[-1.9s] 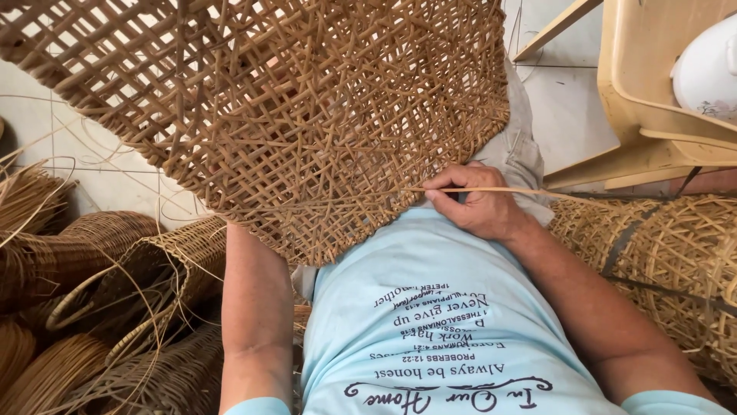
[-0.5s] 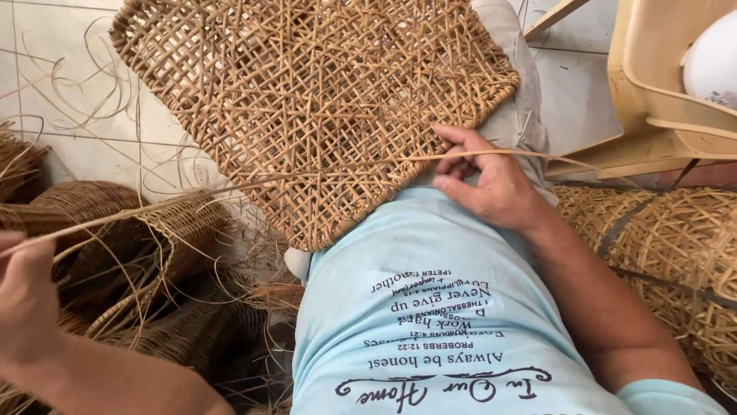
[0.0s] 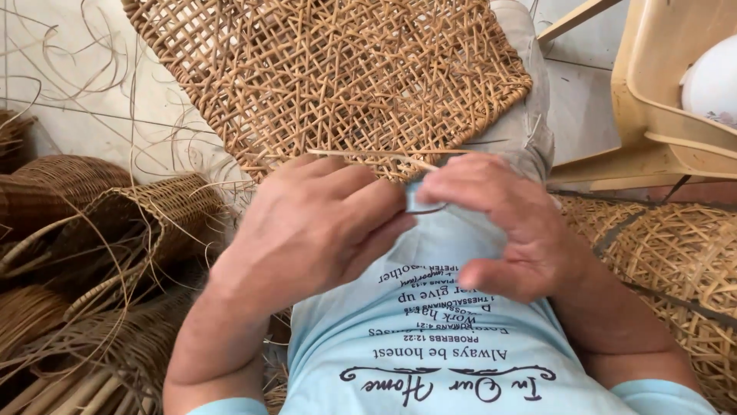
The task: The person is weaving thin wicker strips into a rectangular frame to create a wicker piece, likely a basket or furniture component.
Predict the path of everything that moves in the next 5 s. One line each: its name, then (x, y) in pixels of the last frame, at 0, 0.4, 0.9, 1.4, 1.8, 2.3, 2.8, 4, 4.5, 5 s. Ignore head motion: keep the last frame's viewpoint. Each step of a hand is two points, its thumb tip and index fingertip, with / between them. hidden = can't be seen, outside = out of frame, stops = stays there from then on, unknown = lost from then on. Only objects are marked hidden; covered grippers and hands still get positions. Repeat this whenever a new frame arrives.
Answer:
rectangular woven wicker panel: (328, 69) (328, 69) (328, 69) (328, 69) (328, 69) (328, 69) (328, 69) (324, 85) stops
long thin wicker strip: (386, 153) (432, 174) (464, 224) (470, 246) (486, 238) (492, 236) (496, 235) (521, 246) (530, 211) (532, 214)
left hand: (420, 220)/(384, 220) (335, 169)/(323, 168) (434, 175)/(416, 167) (436, 154)/(424, 153) (434, 143)/(408, 146) (348, 135)/(384, 115) (376, 143)/(388, 126) (387, 223)/(417, 208) (392, 227)/(423, 205) (393, 226)/(423, 205)
right hand: (466, 282)/(429, 190) (493, 190)/(483, 180) (447, 189)/(449, 132) (442, 168)/(453, 142) (445, 148)/(444, 141) (454, 139)/(454, 137) (457, 142)/(458, 128) (430, 148)/(428, 149) (437, 126)/(435, 128) (445, 122)/(440, 126)

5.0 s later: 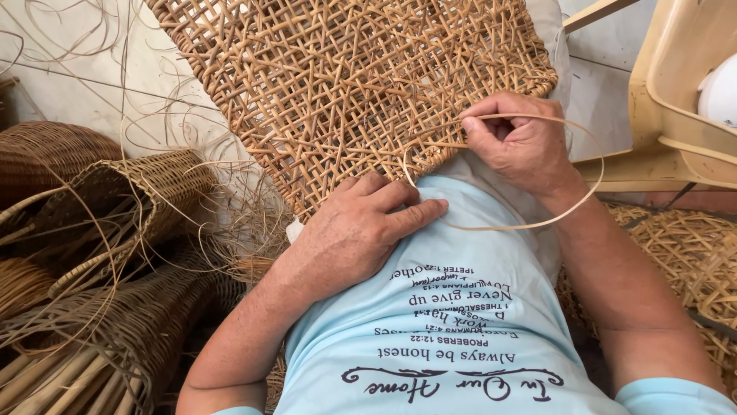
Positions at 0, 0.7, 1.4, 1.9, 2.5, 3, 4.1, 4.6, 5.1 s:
rectangular woven wicker panel: (351, 67) (351, 66) (351, 62) (351, 61) (351, 55) stops
long thin wicker strip: (553, 219) (560, 210) (438, 195) (498, 230) (363, 150) (446, 151) (337, 148) (186, 132) (218, 172)
left hand: (410, 224)/(443, 203) (407, 224)/(443, 203) (375, 169)/(391, 122) (392, 155)/(374, 155) (310, 161)/(299, 160) (398, 171)/(397, 166) (234, 113)/(237, 113) unknown
right hand: (469, 116)/(463, 120) (469, 107)/(464, 111) (452, 118)/(451, 124) (449, 120)/(441, 116) (406, 140)/(408, 138) (409, 140)/(405, 126) (405, 138)/(396, 130) (403, 141)/(393, 132) (410, 142)/(387, 127)

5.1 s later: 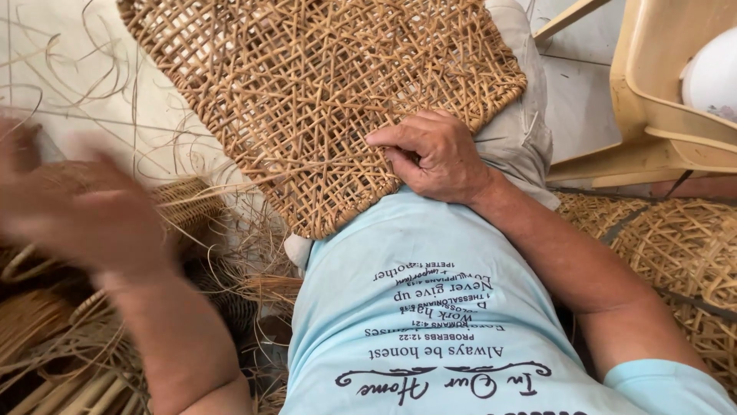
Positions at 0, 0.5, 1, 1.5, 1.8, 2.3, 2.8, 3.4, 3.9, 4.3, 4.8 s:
long thin wicker strip: (213, 194) (213, 188) (208, 189) (196, 138) (189, 134) (213, 148) (213, 148) (209, 147) (186, 143) stops
right hand: (389, 152)/(365, 140) (384, 148)/(367, 149) (384, 153)/(376, 156) (395, 152)/(383, 157) (420, 153)/(411, 148) (432, 155)/(432, 149) (444, 154)/(457, 147) (444, 151)/(458, 146) (463, 136)/(461, 129) (471, 53)/(491, 18) (473, 50)/(497, 13)

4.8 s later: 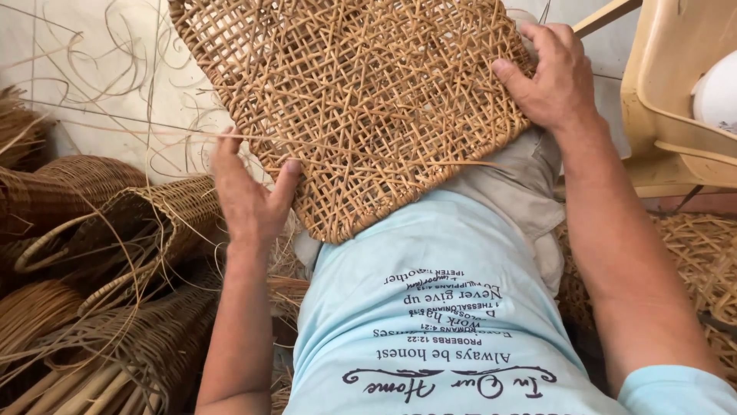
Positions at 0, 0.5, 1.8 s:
long thin wicker strip: (207, 133) (181, 133) (493, 121)
left hand: (295, 163)/(237, 139) (303, 160)/(287, 144) (367, 120)/(354, 129)
right hand: (496, 63)/(520, 28) (395, 130)/(385, 98) (381, 128)/(379, 149)

